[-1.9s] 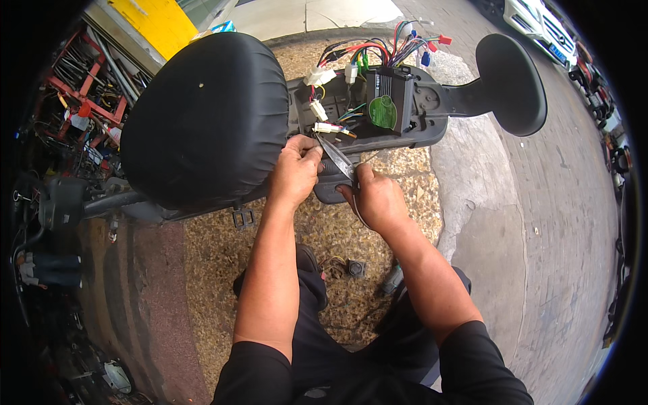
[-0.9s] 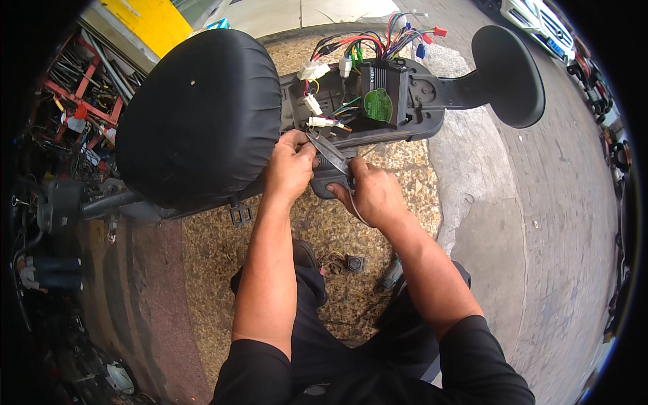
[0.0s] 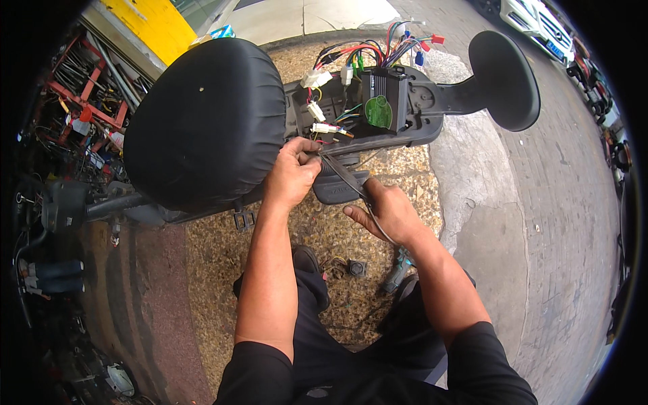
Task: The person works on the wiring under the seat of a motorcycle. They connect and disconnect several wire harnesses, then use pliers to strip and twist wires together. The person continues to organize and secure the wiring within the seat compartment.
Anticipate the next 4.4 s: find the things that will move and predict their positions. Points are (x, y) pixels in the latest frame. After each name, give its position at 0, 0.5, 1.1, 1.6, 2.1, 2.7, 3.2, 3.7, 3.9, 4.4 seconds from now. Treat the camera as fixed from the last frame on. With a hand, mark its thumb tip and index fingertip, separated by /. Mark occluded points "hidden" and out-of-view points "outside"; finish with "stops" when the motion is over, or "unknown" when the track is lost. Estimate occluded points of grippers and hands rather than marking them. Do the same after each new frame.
metal scissors: (360, 192) (357, 189) (345, 178) (349, 178) (349, 175) (355, 188) (363, 189) (354, 197) stops
right hand: (347, 210)/(370, 196) (345, 198)/(364, 198) (335, 192)/(356, 184) (343, 189)/(360, 180) (349, 187)/(362, 179) (342, 199)/(365, 187) (346, 196)/(367, 192) (341, 210)/(364, 203) (339, 210)/(362, 203) (339, 201)/(359, 197)

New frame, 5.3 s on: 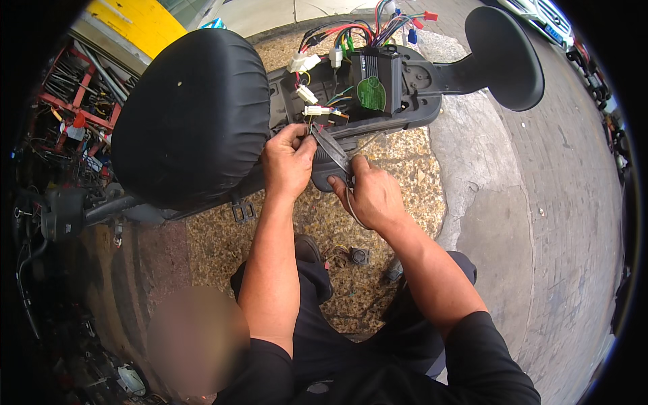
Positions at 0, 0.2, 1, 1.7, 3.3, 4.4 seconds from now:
metal scissors: (346, 170) (347, 170) (349, 164) (355, 222) (356, 229) (356, 229)
white plug with short wire leads: hidden hidden hidden (390, 10) (385, 38) (428, 73)
white controller harness connector: hidden hidden hidden (386, 16) (381, 48) (413, 72)
left hand: (310, 138)/(311, 133) (311, 138)/(311, 133) (311, 138)/(312, 133) (313, 140)/(311, 136) (373, 48)/(367, 41) (409, 78)/(406, 63)
right hand: (335, 179)/(358, 172) (336, 177)/(359, 171) (342, 175)/(363, 167) (361, 239)/(367, 222) (374, 58)/(370, 40) (417, 73)/(413, 73)

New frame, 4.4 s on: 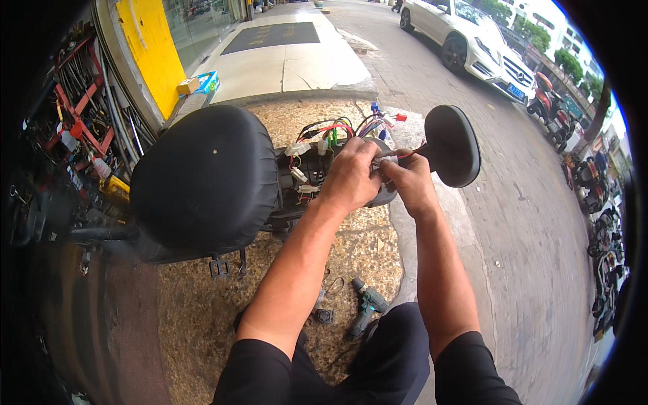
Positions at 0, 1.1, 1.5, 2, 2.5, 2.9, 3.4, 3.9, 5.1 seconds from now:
white plug with short wire leads: (392, 159) (393, 157) (420, 154) (351, 227) (315, 238) (304, 231) (303, 230) (301, 240) (310, 233)
white controller harness connector: (380, 162) (382, 147) (368, 150) (390, 115) stops
left hand: (377, 167)/(376, 156) (379, 163)/(374, 152) (372, 159)/(364, 149) (351, 225)/(350, 223) (314, 227)/(314, 229) (303, 228)/(302, 227) (301, 227)/(300, 228) (299, 226)/(298, 227) (307, 230)/(305, 231)
right hand: (383, 164)/(380, 162) (379, 154)/(373, 159) (401, 149)/(395, 157) (341, 249)/(345, 251) (315, 252)/(318, 248) (324, 209)/(322, 192) (320, 202)/(318, 196) (323, 199)/(323, 198) (313, 227)/(315, 230)

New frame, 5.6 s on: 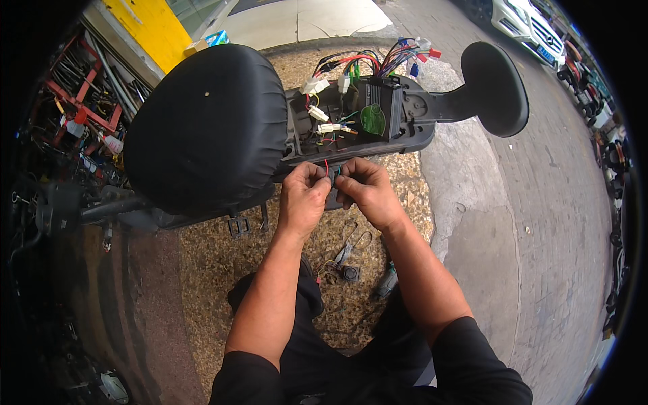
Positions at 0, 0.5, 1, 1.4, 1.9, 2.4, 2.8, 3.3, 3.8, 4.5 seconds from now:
white plug with short wire leads: (333, 182) (330, 174) (323, 167) (325, 167) (325, 166) (329, 168) (331, 170) (331, 169) (325, 162) (327, 159)
left hand: (328, 178)/(325, 179) (329, 173)/(325, 176) (319, 167)/(315, 159) (320, 164)/(320, 155) (317, 162)/(316, 158) (321, 165)/(320, 163) (322, 170)/(320, 168) (322, 167)/(318, 167) (316, 159)/(315, 156) (319, 159)/(318, 155)
right hand: (337, 179)/(340, 181) (347, 156)/(348, 144) (336, 157)/(333, 154) (332, 163)/(330, 158) (333, 162)/(329, 154) (339, 162)/(336, 159) (342, 166)/(341, 167) (342, 162)/(340, 155) (335, 156)/(336, 154) (331, 153)/(327, 153)

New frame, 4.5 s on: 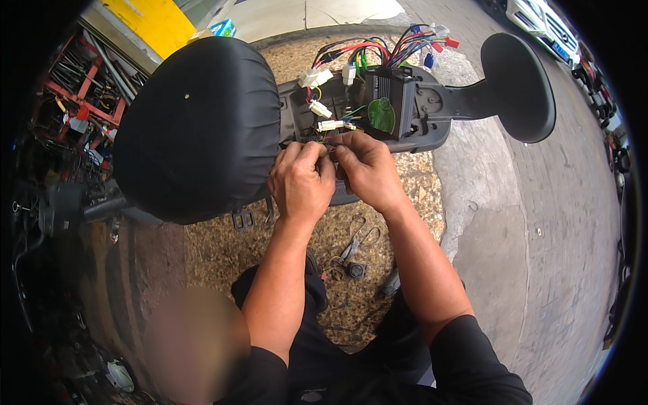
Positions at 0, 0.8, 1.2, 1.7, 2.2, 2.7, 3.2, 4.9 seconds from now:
white plug with short wire leads: (331, 157) hidden hidden hidden hidden hidden hidden (314, 178)
bunch of thin colored wires: (330, 144) (326, 143) (326, 143) (322, 143) (323, 143) (321, 144) stops
left hand: (323, 157)/(322, 152) (320, 158)/(321, 151) (318, 156)/(319, 151) (312, 150)/(309, 150) (317, 154)/(311, 154) (316, 153)/(312, 154) (312, 152)/(309, 152) (309, 154)/(309, 150)
right hand: (336, 151)/(331, 150) (334, 157)/(334, 153) (333, 157)/(334, 154) (328, 158)/(331, 154) (326, 164)/(330, 161) (322, 164)/(330, 163) (321, 163)/(325, 160) (324, 158)/(325, 151)

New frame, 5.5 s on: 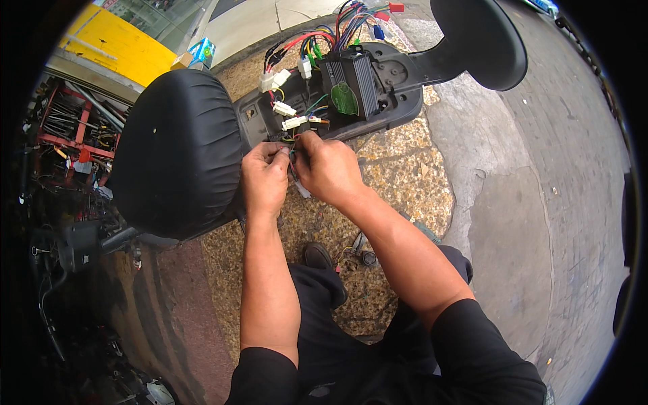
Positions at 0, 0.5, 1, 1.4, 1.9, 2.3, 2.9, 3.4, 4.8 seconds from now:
white plug with short wire leads: (303, 189) (298, 189) (290, 190) (294, 192) (299, 193) (298, 193) (298, 192) (294, 177) hidden
right hand: (300, 155)/(303, 148) (296, 156)/(296, 149) (297, 157)/(299, 153) (297, 162)/(298, 156) (300, 161)/(298, 155) (300, 158)/(300, 155) (292, 162)/(293, 158) (298, 158)/(299, 151) (298, 158)/(297, 153)

